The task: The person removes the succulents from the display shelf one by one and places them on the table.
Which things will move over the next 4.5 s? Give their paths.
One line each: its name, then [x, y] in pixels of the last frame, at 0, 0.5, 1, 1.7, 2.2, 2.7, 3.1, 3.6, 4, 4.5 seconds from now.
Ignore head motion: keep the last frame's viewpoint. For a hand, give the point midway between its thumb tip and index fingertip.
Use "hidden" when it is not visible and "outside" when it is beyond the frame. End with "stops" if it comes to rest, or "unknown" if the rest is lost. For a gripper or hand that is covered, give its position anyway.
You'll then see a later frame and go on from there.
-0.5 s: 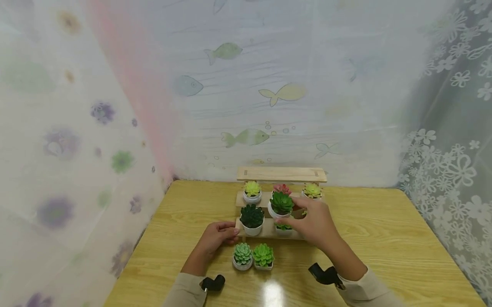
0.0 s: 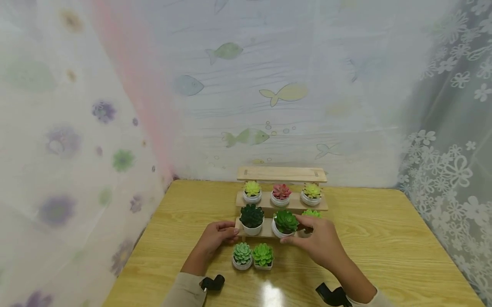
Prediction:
dark green succulent in round white pot: [284, 224] [289, 240] [288, 256] [288, 262] [287, 263] [286, 264] [284, 264] [282, 263] stops
right hand: [284, 227] [287, 243] [287, 261] [284, 267] [283, 267] [282, 268] [280, 269] [279, 266] [279, 262] [278, 257]

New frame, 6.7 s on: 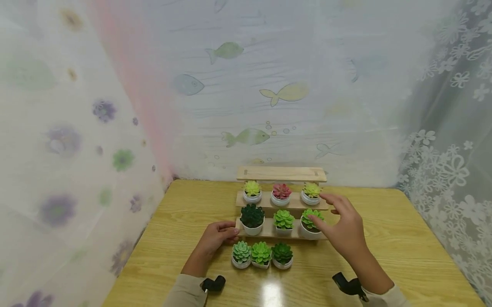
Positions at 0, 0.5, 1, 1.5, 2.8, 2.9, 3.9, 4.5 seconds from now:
yellow-green succulent in round white pot: [311, 194] [311, 194] [311, 194] [311, 194] [312, 194] [312, 194] [316, 195] [322, 214]
right hand: [312, 206] [320, 195] [315, 192] [311, 193] [309, 193] [310, 193] [314, 195] [320, 215]

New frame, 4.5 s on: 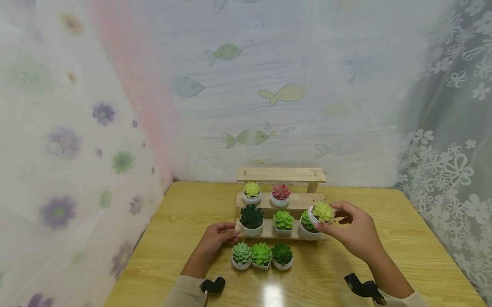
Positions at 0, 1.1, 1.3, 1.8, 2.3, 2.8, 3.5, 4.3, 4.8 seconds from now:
yellow-green succulent in round white pot: [321, 214] [315, 245] [312, 248] [307, 256] stops
right hand: [320, 214] [311, 243] [308, 247] [304, 256] [303, 257] [302, 257] [303, 257] [302, 258] [306, 255]

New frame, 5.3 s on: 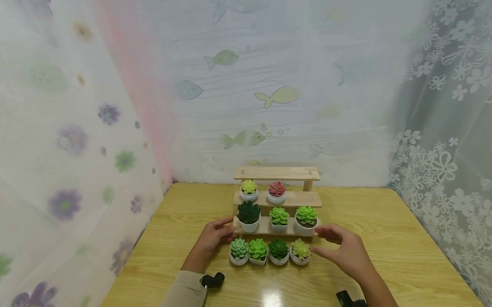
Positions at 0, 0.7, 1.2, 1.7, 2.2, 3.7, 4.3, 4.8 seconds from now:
pink succulent in round white pot: [276, 192] [276, 192] [276, 192] [276, 192] [276, 193] [282, 190] [293, 194] [306, 201]
right hand: [310, 237] [298, 205] [286, 192] [279, 191] [274, 192] [278, 190] [289, 194] [301, 201]

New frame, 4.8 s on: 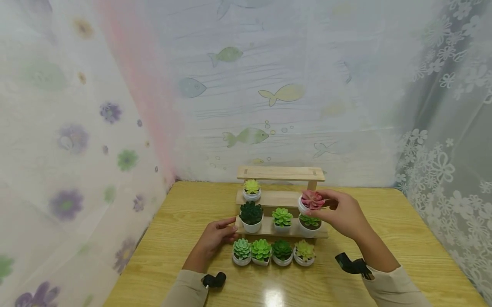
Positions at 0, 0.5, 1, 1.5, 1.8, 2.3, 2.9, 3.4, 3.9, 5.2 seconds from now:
pink succulent in round white pot: [311, 202] [323, 213] [335, 226] [334, 238] [333, 243] [331, 247] [329, 251] stops
right hand: [306, 202] [320, 211] [330, 224] [330, 237] [330, 241] [329, 247] [327, 250] [326, 252] [325, 252] [331, 229]

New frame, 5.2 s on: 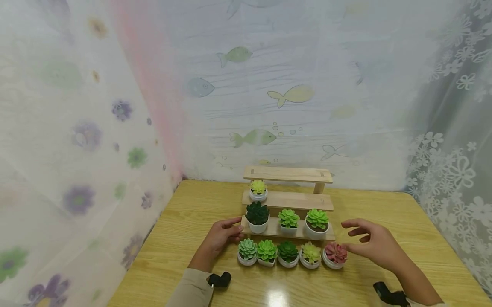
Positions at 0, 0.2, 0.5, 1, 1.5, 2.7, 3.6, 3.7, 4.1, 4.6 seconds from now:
pale yellow succulent in round white pot: [258, 191] [258, 191] [258, 191] [258, 191] [258, 191] [258, 191] [258, 190] [258, 190] [260, 187] [266, 185]
right hand: [338, 233] [335, 226] [327, 215] [310, 205] [294, 197] [263, 189] [255, 192] [255, 191] [256, 189] [263, 186]

